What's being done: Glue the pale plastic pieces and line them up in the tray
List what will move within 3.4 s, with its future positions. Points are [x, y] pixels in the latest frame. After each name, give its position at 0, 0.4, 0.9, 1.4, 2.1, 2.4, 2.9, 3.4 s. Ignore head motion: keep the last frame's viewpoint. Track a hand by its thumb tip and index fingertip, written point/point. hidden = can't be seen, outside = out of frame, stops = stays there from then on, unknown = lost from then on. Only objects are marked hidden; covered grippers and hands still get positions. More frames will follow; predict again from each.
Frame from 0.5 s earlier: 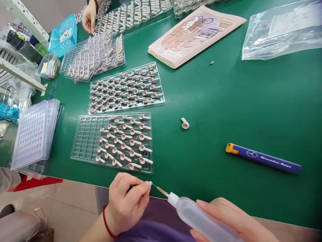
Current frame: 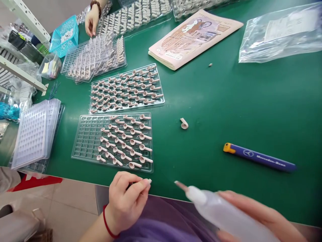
pale plastic earbud shell: [148, 182] [151, 205] [156, 201] [157, 201] [157, 206] [154, 217] [149, 215] [125, 193]
translucent glue bottle: hidden [223, 181] [214, 178] stops
left hand: [143, 184]/[149, 184] [155, 208]/[156, 208] [162, 203]/[163, 208] [162, 201]/[164, 208] [163, 211]/[161, 211] [156, 222]/[157, 217] [149, 224]/[151, 221] [126, 198]/[126, 193]

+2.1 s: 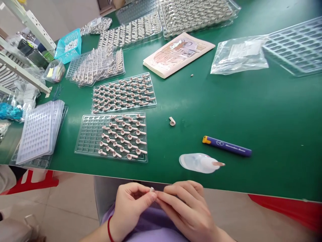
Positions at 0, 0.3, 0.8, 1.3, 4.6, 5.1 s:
pale plastic earbud shell: [152, 190] [149, 195] [145, 189] [126, 173] [114, 225] [127, 230]
left hand: [157, 193]/[155, 195] [151, 200]/[151, 195] [145, 197]/[146, 193] [126, 178]/[126, 173] [113, 236]/[118, 218] [128, 235]/[130, 228]
right hand: [163, 193]/[160, 197] [174, 205]/[169, 210] unknown

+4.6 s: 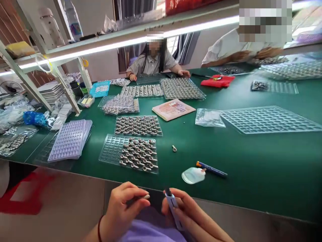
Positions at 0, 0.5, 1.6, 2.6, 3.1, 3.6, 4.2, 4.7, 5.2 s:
pale plastic earbud shell: [147, 196] [154, 208] [161, 214] [159, 213] [160, 214] [160, 217] stops
light blue utility knife: hidden [168, 206] [170, 216] [169, 217] [170, 217] [169, 219] stops
left hand: [149, 200]/[149, 195] [155, 211]/[156, 207] [156, 211]/[161, 213] [156, 211]/[160, 213] [159, 212]/[162, 215] [160, 214]/[162, 218] stops

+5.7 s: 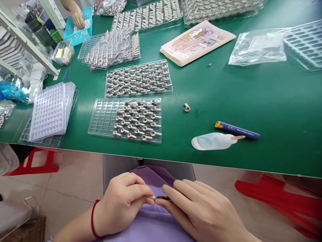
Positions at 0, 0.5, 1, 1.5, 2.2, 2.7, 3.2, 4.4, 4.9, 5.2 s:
light blue utility knife: [164, 198] [164, 199] [164, 199] [164, 199] [164, 199] [164, 201] [165, 201] [166, 203] [182, 202] [182, 205]
left hand: [152, 196]/[154, 197] [152, 195]/[155, 198] [152, 196]/[155, 198] [152, 196]/[156, 198] [154, 198]/[156, 198] [151, 197]/[157, 202] [152, 197]/[157, 203] [152, 198]/[158, 203] [156, 200]/[157, 197] [154, 197]/[156, 195]
right hand: [162, 196]/[166, 195] [162, 197]/[166, 196] [162, 196]/[165, 195] [162, 196]/[165, 194] [163, 196]/[164, 193] [162, 198]/[166, 197] [162, 199]/[166, 197] [164, 199]/[168, 199] [165, 198]/[162, 196] [161, 198]/[159, 201]

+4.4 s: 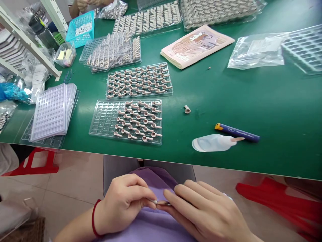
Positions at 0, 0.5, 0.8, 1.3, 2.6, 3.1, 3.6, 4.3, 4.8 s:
pale plastic earbud shell: [155, 202] [156, 198] [155, 196] [155, 194] [115, 103] [118, 106] hidden hidden hidden
light blue utility knife: [167, 204] [182, 203] [183, 205] [182, 205] hidden hidden [151, 123] [63, 67] [59, 70]
left hand: [153, 199]/[159, 203] [157, 200]/[158, 198] [155, 197]/[157, 196] [153, 196]/[156, 193] [114, 104]/[116, 105] [114, 107]/[118, 109] [126, 139]/[146, 140] [77, 82]/[79, 88] [68, 78]/[67, 81]
right hand: [165, 200]/[169, 200] [166, 198]/[163, 197] [162, 198]/[159, 201] [166, 195]/[160, 202] unknown

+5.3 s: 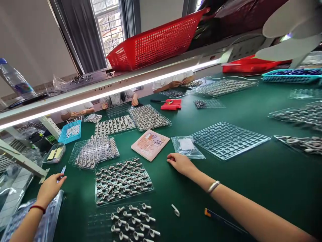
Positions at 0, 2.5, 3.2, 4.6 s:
light blue utility knife: [62, 173] [58, 182] stops
clear plastic bag with white label: [187, 147] [178, 136] [173, 185] [195, 183]
left hand: [67, 177]/[66, 178] outside/[92, 235] [165, 165]/[166, 166] [181, 163]/[177, 167]
right hand: [164, 158]/[164, 155] [182, 130]/[182, 128] [170, 162]/[163, 159] [181, 156]/[175, 152]

